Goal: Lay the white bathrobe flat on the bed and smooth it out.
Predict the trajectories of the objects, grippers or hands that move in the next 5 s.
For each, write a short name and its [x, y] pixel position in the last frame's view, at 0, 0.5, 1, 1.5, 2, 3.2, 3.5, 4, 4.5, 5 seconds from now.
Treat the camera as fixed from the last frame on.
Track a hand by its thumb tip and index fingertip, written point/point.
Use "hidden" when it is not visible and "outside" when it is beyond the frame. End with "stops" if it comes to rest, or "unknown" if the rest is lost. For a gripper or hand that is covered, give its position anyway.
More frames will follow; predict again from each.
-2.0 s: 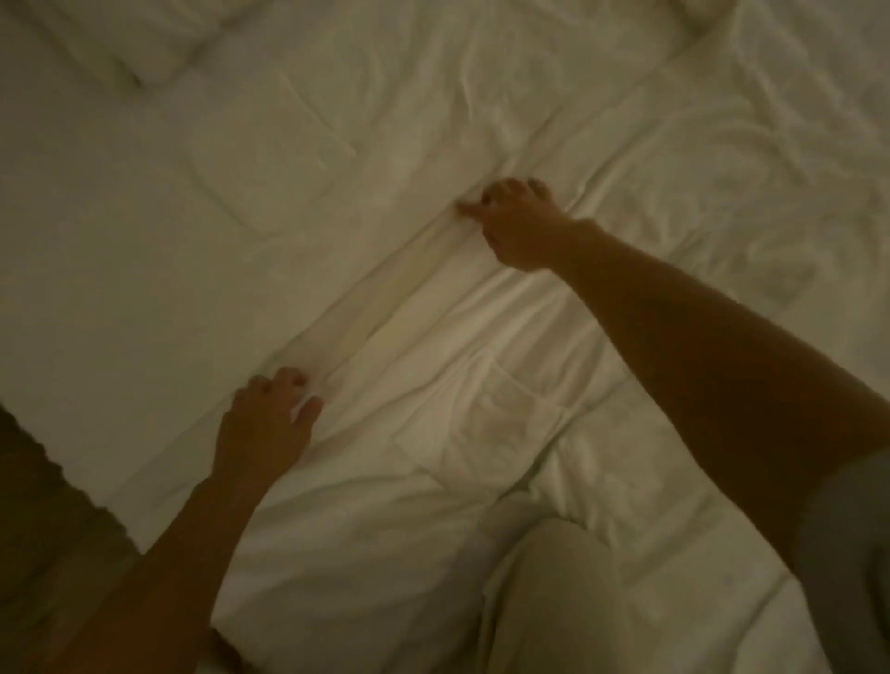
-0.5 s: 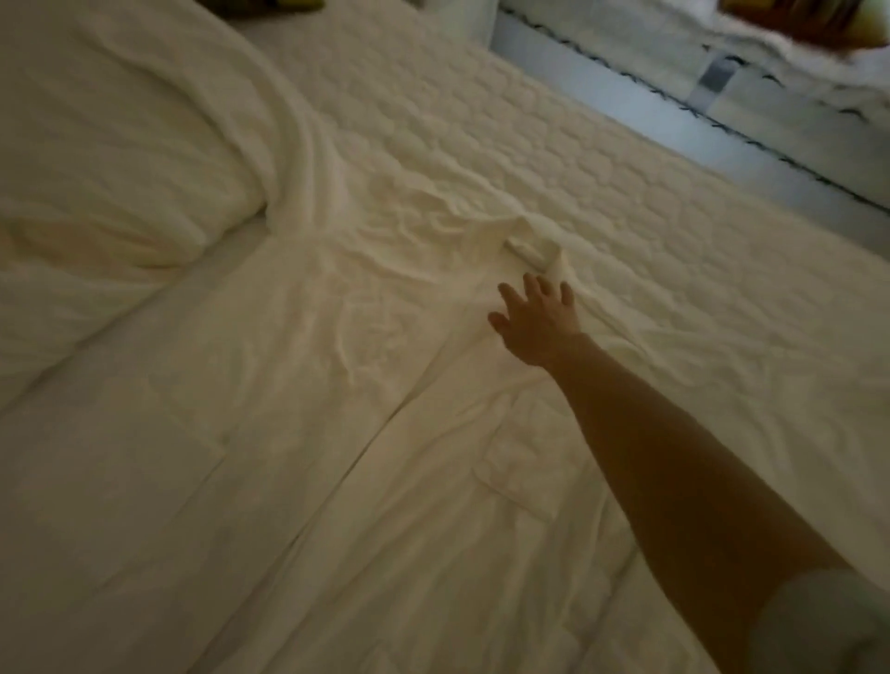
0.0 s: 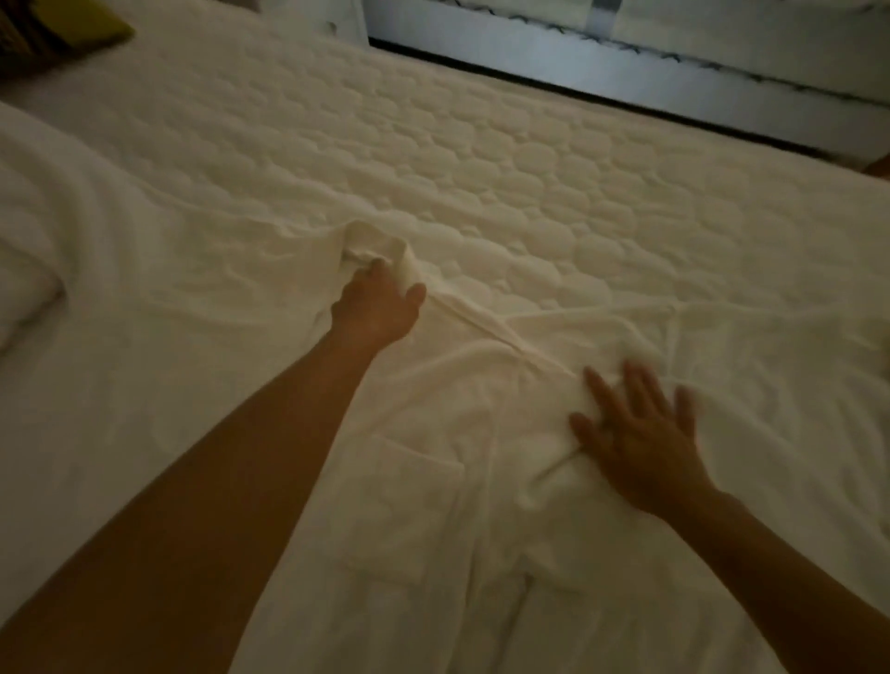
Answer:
white bathrobe: [341, 521] [362, 462] [389, 473] [409, 468] [382, 476] [403, 515] [464, 489] [322, 457] stops
left hand: [421, 283]/[380, 269] [388, 244]/[335, 220] [570, 372]/[531, 362] [565, 366]/[537, 365] [562, 366]/[534, 362] [592, 361]/[562, 359] [595, 362]/[570, 357] [570, 332]/[556, 310] [379, 335]/[359, 303] [283, 388]/[267, 348]
right hand: [579, 417]/[590, 367] [805, 443]/[823, 453] [830, 433]/[786, 474] [808, 433]/[778, 459] [731, 541]/[711, 509] unknown

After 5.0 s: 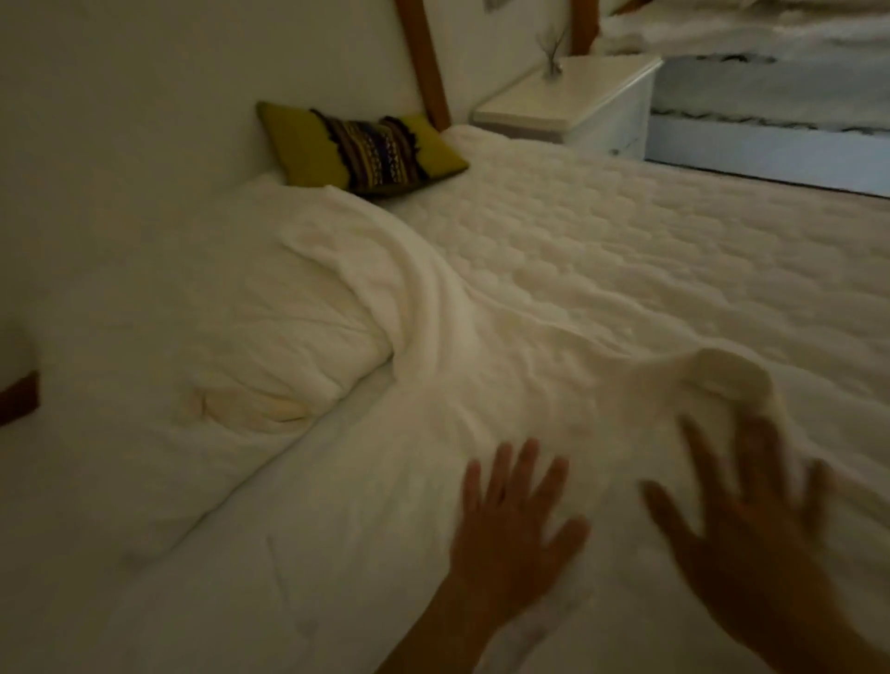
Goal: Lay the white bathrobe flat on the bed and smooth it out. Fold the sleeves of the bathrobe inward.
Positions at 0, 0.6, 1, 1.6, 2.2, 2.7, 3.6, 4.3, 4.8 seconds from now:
white bathrobe: [584, 598] [584, 598] [584, 598] [554, 468] [530, 637] [530, 637] [530, 637] [760, 653] [639, 652]
left hand: [571, 523]/[554, 467] [549, 497]/[529, 466] unknown
right hand: [629, 469]/[660, 403] [542, 416]/[569, 388] [516, 408]/[557, 388] [387, 308]/[428, 286] [434, 333]/[476, 308] [546, 435]/[597, 407] [621, 590]/[689, 554] unknown

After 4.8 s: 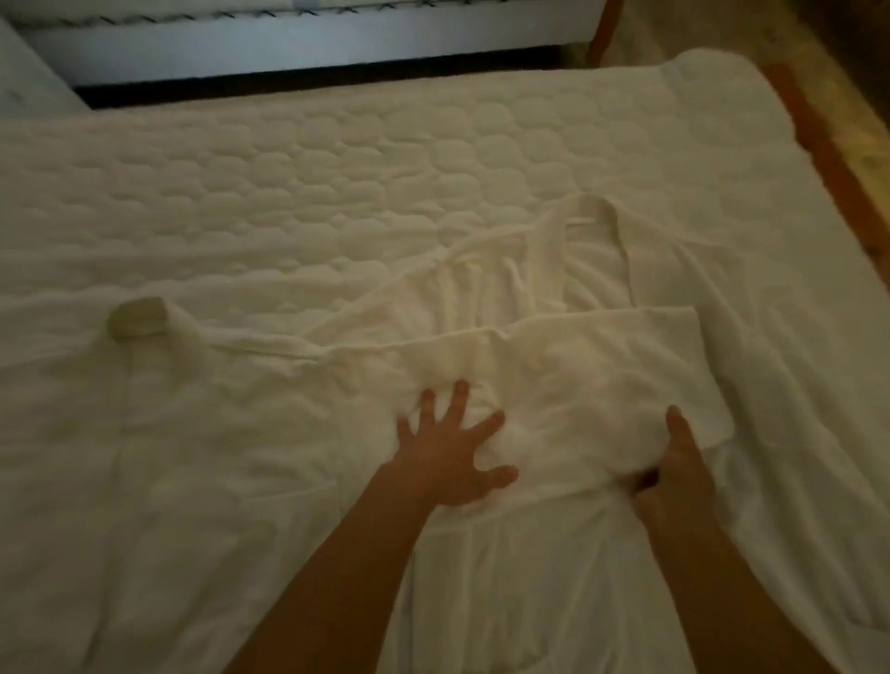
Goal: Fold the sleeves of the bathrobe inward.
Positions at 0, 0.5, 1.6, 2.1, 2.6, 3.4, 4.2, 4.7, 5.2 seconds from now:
white bathrobe: [209, 542] outside [153, 605] [154, 607] [142, 631] outside outside outside outside
left hand: [517, 467]/[501, 407] outside/[97, 425] outside outside outside outside outside outside outside
right hand: [672, 409]/[656, 428] outside/[3, 446] outside/[24, 538] outside/[4, 548] outside/[14, 541] outside outside outside outside

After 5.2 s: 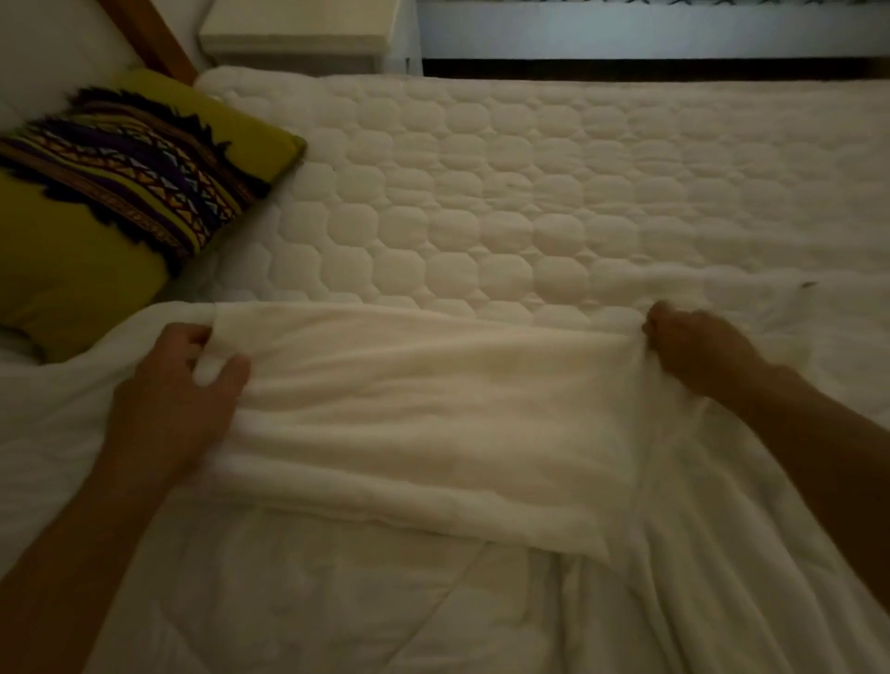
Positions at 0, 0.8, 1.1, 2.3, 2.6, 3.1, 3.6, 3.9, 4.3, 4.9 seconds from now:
white bathrobe: [681, 556] [700, 572] [668, 551] [663, 509] [663, 525] [623, 621] stops
left hand: [258, 345]/[222, 335] [271, 348]/[195, 310] [477, 410]/[457, 354] [603, 402]/[587, 356] [600, 401]/[587, 355] [596, 393]/[586, 348] [596, 394]/[582, 349] [679, 462]/[674, 399] [669, 462]/[655, 406] outside
right hand: [648, 313]/[659, 322] [618, 363]/[638, 317] [691, 370]/[727, 321] [820, 311]/[818, 325] [776, 314]/[800, 344] [678, 365]/[685, 320] [792, 417]/[836, 386] [694, 545]/[723, 486] outside outside

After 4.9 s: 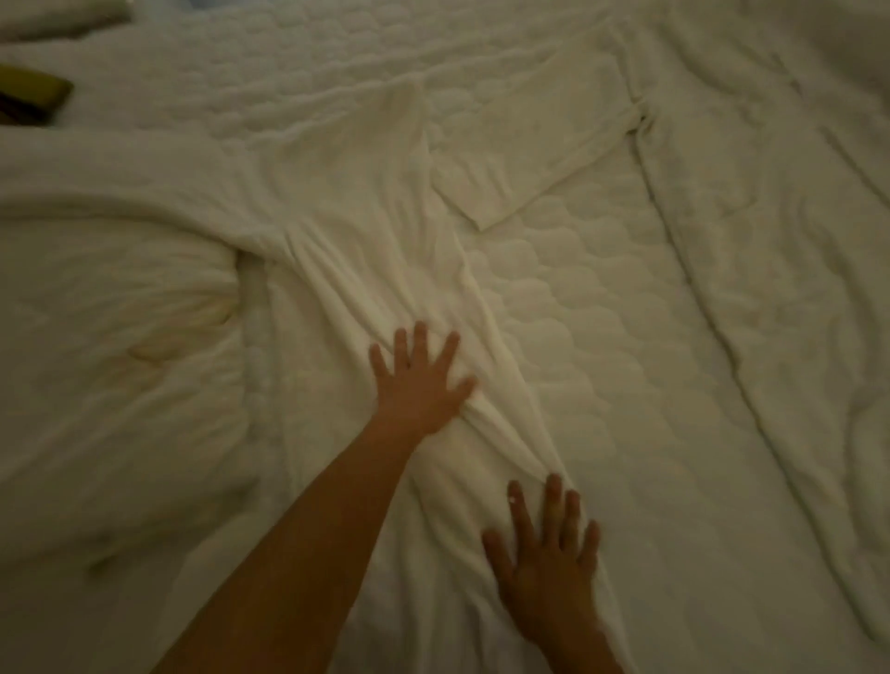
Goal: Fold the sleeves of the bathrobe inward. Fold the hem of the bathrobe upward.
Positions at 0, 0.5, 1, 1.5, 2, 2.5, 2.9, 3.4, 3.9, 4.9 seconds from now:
white bathrobe: [403, 361] [421, 393] [413, 405] [413, 406] [410, 414] [413, 418] [405, 415] [408, 426] [408, 426] [398, 449]
left hand: [472, 379]/[454, 336] [485, 589]/[432, 555] [437, 665]/[470, 637] outside outside outside outside outside [411, 643]/[393, 588] outside
right hand: [491, 535]/[516, 494] [563, 641]/[587, 586] outside outside outside outside outside [546, 644]/[568, 645] [476, 604]/[483, 543] outside

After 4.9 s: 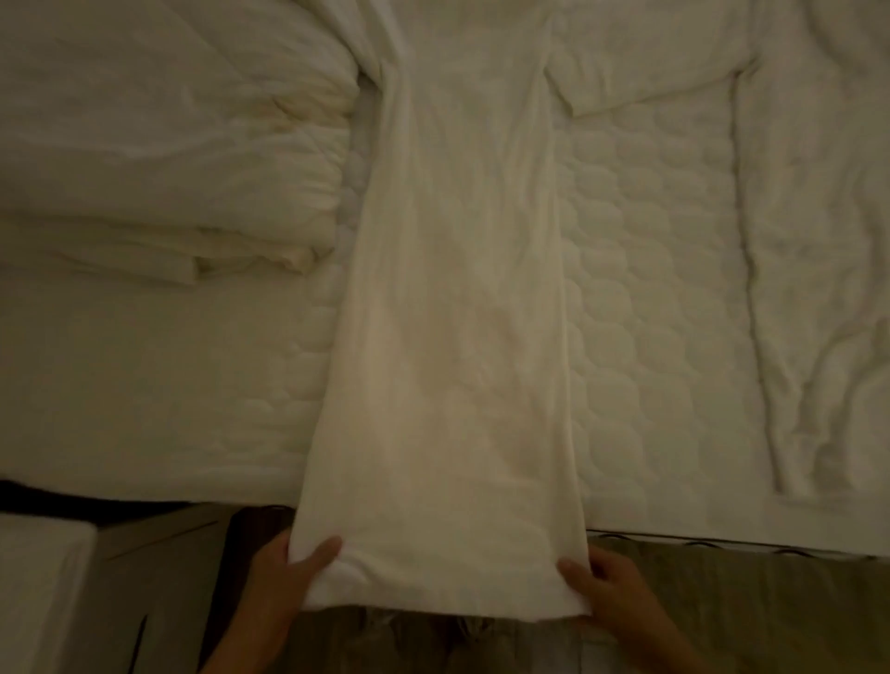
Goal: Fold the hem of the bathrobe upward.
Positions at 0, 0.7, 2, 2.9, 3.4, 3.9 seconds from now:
white bathrobe: [459, 250] [458, 173] [458, 173] [441, 116] [439, 75] [436, 20]
left hand: [349, 545]/[327, 539] [402, 212]/[377, 187] [411, 254]/[368, 239] outside unknown
right hand: [557, 570]/[553, 566] [523, 222]/[565, 198] [555, 271]/[578, 292] [447, 141]/[463, 115] [446, 130]/[461, 113] [513, 2]/[505, 26]

